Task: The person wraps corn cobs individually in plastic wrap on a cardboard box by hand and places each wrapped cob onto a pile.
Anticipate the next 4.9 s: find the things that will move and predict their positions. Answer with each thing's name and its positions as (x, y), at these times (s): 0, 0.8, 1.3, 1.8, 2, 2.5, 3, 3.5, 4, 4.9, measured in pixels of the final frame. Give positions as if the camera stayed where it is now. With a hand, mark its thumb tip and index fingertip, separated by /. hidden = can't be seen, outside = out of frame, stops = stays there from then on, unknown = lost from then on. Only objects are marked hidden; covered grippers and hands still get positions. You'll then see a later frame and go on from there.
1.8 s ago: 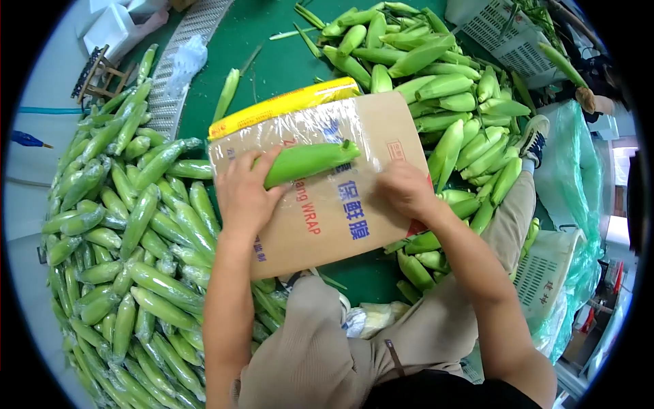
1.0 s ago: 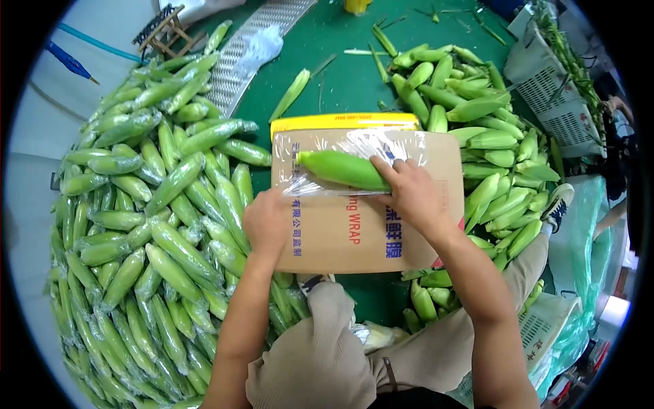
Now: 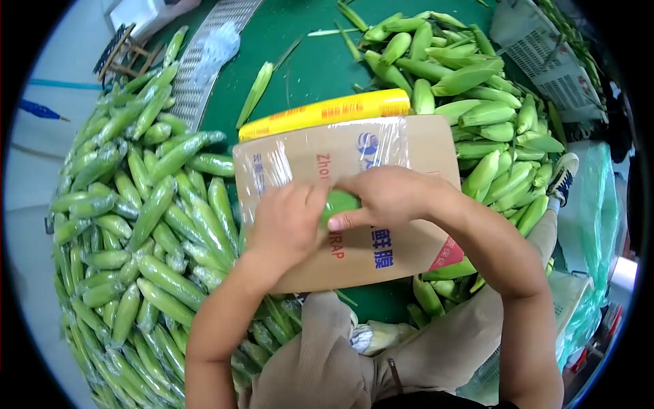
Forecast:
green corn cob: (332, 208) (367, 324) (397, 337) (443, 320) (455, 290) (86, 260) hidden hidden hidden hidden
green corn cob: (481, 176) (481, 176) (481, 176) (481, 176) hidden hidden hidden (480, 180) (517, 214) (342, 200)
left hand: (322, 222)/(320, 193) (360, 343)/(360, 321) (384, 347)/(381, 336) (422, 350)/(424, 329) (417, 298)/(424, 262) (125, 298)/(113, 263) (319, 286)/(320, 260) (339, 261)/(336, 233) (342, 268)/(340, 241) (350, 214)/(348, 179)
right hand: (338, 228)/(343, 194) (365, 343)/(361, 309) (393, 345)/(392, 322) (472, 288)/(462, 287) (507, 271)/(499, 269) (430, 299)/(426, 285) (462, 262)/(467, 257) (459, 199)/(462, 205) (473, 243)/(478, 226) (420, 258)/(412, 230)

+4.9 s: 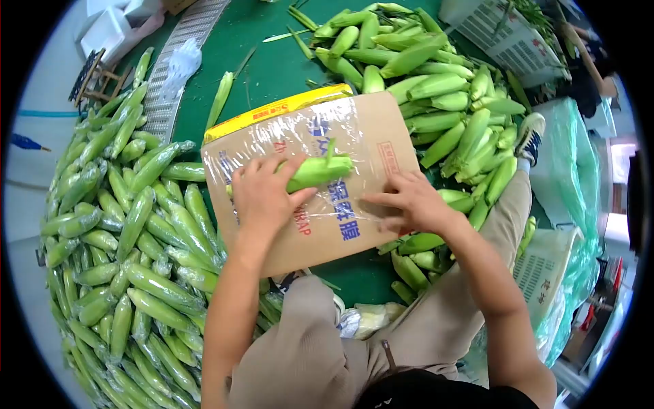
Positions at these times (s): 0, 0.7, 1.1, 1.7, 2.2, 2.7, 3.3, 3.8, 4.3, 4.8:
green corn cob: (296, 175) (269, 170) (268, 224) (247, 140) (345, 241) (338, 307) (102, 292) hidden hidden hidden
green corn cob: (471, 137) (471, 137) (471, 137) (471, 137) (471, 137) (471, 137) (472, 139) (472, 140) (397, 112) (285, 163)
left hand: (309, 190)/(301, 157) (257, 235)/(240, 216) (241, 240)/(233, 231) (270, 168)/(272, 138) (310, 267)/(308, 241) (318, 325)/(339, 296) (143, 282)/(149, 249) (235, 220)/(218, 193) (299, 233)/(283, 204) (288, 186)/(270, 150)
right hand: (385, 224)/(371, 197) (301, 189)/(292, 150) (319, 234)/(300, 193) (280, 166)/(279, 131) (288, 209)/(266, 175) (370, 329)/(370, 308) (202, 327)/(175, 313) (451, 166)/(469, 163) (399, 158)/(413, 118) (363, 195)/(338, 146)

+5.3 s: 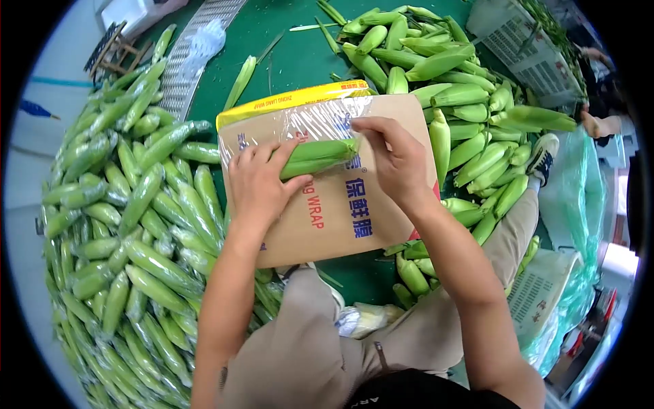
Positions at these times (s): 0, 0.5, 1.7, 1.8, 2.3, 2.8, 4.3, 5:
green corn cob: (307, 158) (277, 172) (287, 131) (270, 138) (335, 252) (330, 297) hidden hidden
left hand: (306, 180)/(295, 143) (283, 206)/(248, 181) (274, 124)/(268, 101) (287, 166)/(289, 132) (315, 265)/(315, 240) (311, 315)/(336, 285) (296, 186)/(286, 145) (294, 182)/(290, 141)
right hand: (364, 135)/(359, 125) (303, 190)/(300, 144) (296, 158)/(306, 117) (296, 170)/(307, 132) (288, 203)/(268, 167) (352, 320)/(350, 290) (337, 188)/(319, 142) (323, 170)/(330, 140)

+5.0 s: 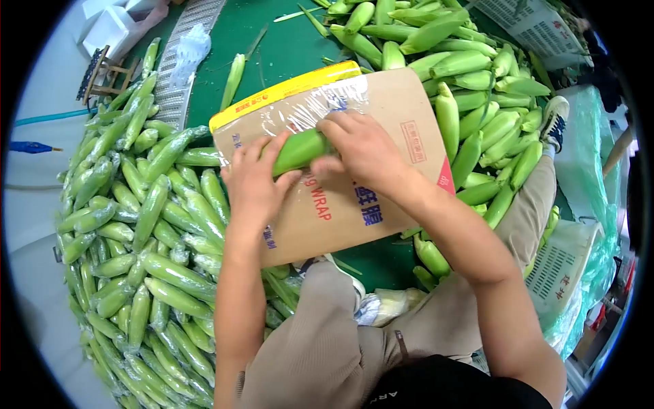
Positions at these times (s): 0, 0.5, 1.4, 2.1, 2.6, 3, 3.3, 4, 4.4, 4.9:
green corn cob: (294, 152) (315, 156) (315, 151) (373, 288) (152, 190) hidden hidden hidden (179, 154) (179, 154)
green corn cob: (447, 121) (447, 121) (447, 121) hidden hidden (445, 120) (455, 121) (321, 124) (308, 130) (296, 130)
left hand: (293, 176)/(283, 135) (232, 212)/(227, 206) (278, 162)/(280, 122) (337, 318)/(356, 269) (161, 236)/(147, 211) (233, 196)/(212, 178) (321, 226)/(309, 195) (299, 151)/(297, 114) (302, 152)/(301, 114) (238, 190)/(234, 185)
right hand: (320, 160)/(324, 128) (339, 174)/(319, 135) (303, 165)/(300, 134) (384, 307)/(371, 276) (183, 274)/(193, 181) (454, 131)/(478, 132) (449, 134)/(466, 127) (403, 180)/(385, 152) (346, 118)/(353, 98) (327, 145)/(317, 109)

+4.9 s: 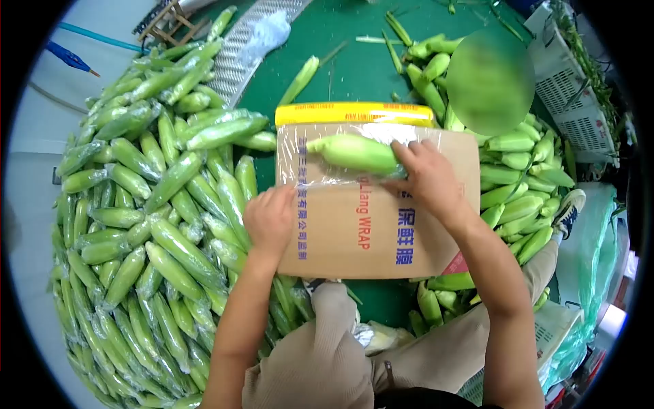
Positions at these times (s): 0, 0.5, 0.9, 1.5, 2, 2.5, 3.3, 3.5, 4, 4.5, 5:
green corn cob: (358, 154) (367, 206) (355, 160) (390, 337) (305, 290) hidden hidden hidden hidden hidden hidden
green corn cob: hidden hidden hidden hidden hidden (498, 216) (366, 156) (377, 158) (383, 165) (351, 156) (357, 231)
left hand: (291, 193)/(288, 187) (357, 185)/(356, 152) (352, 173)/(365, 145) (356, 347)/(371, 329) (280, 268)/(284, 249) (163, 153)/(166, 139) (349, 194)/(348, 154) (357, 179)/(362, 139) (360, 184)/(367, 146) (294, 199)/(289, 190) (351, 244)/(333, 226)
right hand: (391, 182)/(395, 147) (372, 211)/(392, 152) (371, 190)/(370, 150) (353, 202)/(334, 170) (353, 305)/(362, 284) (493, 213)/(509, 216) (367, 175)/(358, 134) (427, 200)/(430, 153) (463, 174)/(459, 165) (381, 181)/(393, 152) (376, 250)/(386, 208)

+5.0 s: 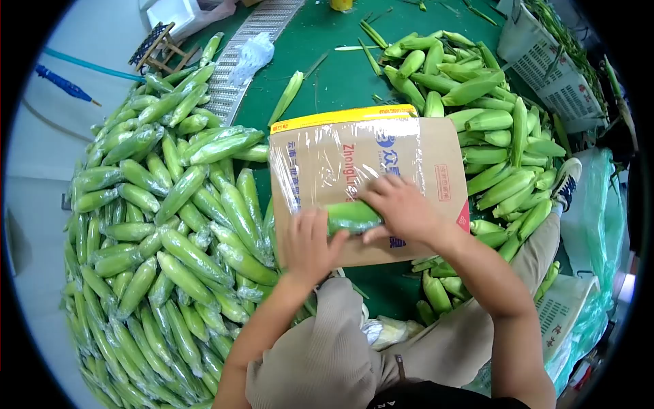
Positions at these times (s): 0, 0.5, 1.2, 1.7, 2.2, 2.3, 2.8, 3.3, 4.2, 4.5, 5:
green corn cob: (345, 217) (321, 149) (394, 308) (351, 286) hidden hidden hidden hidden hidden hidden hidden
pale green corn cob: hidden hidden hidden hidden hidden hidden (492, 190) (370, 170) (352, 180) (337, 172) (339, 222)
left hand: (342, 230)/(324, 215) (337, 165)/(349, 133) (359, 326)/(382, 308) (286, 273)/(282, 255) (78, 176)/(82, 162) (125, 173)/(132, 160) (351, 228)/(351, 202) (350, 227)/(340, 204) (348, 200)/(346, 164) (324, 240)/(299, 206) (314, 227)/(315, 214)
right hand: (365, 233)/(369, 191) (353, 173)/(357, 140) (355, 240)/(342, 211) (403, 277)/(400, 269) (448, 200)/(453, 183) (495, 200)/(504, 194) (489, 187)/(494, 214) (410, 203)/(414, 164) (392, 170)/(395, 160) (374, 191)/(374, 159) (372, 243)/(354, 206)

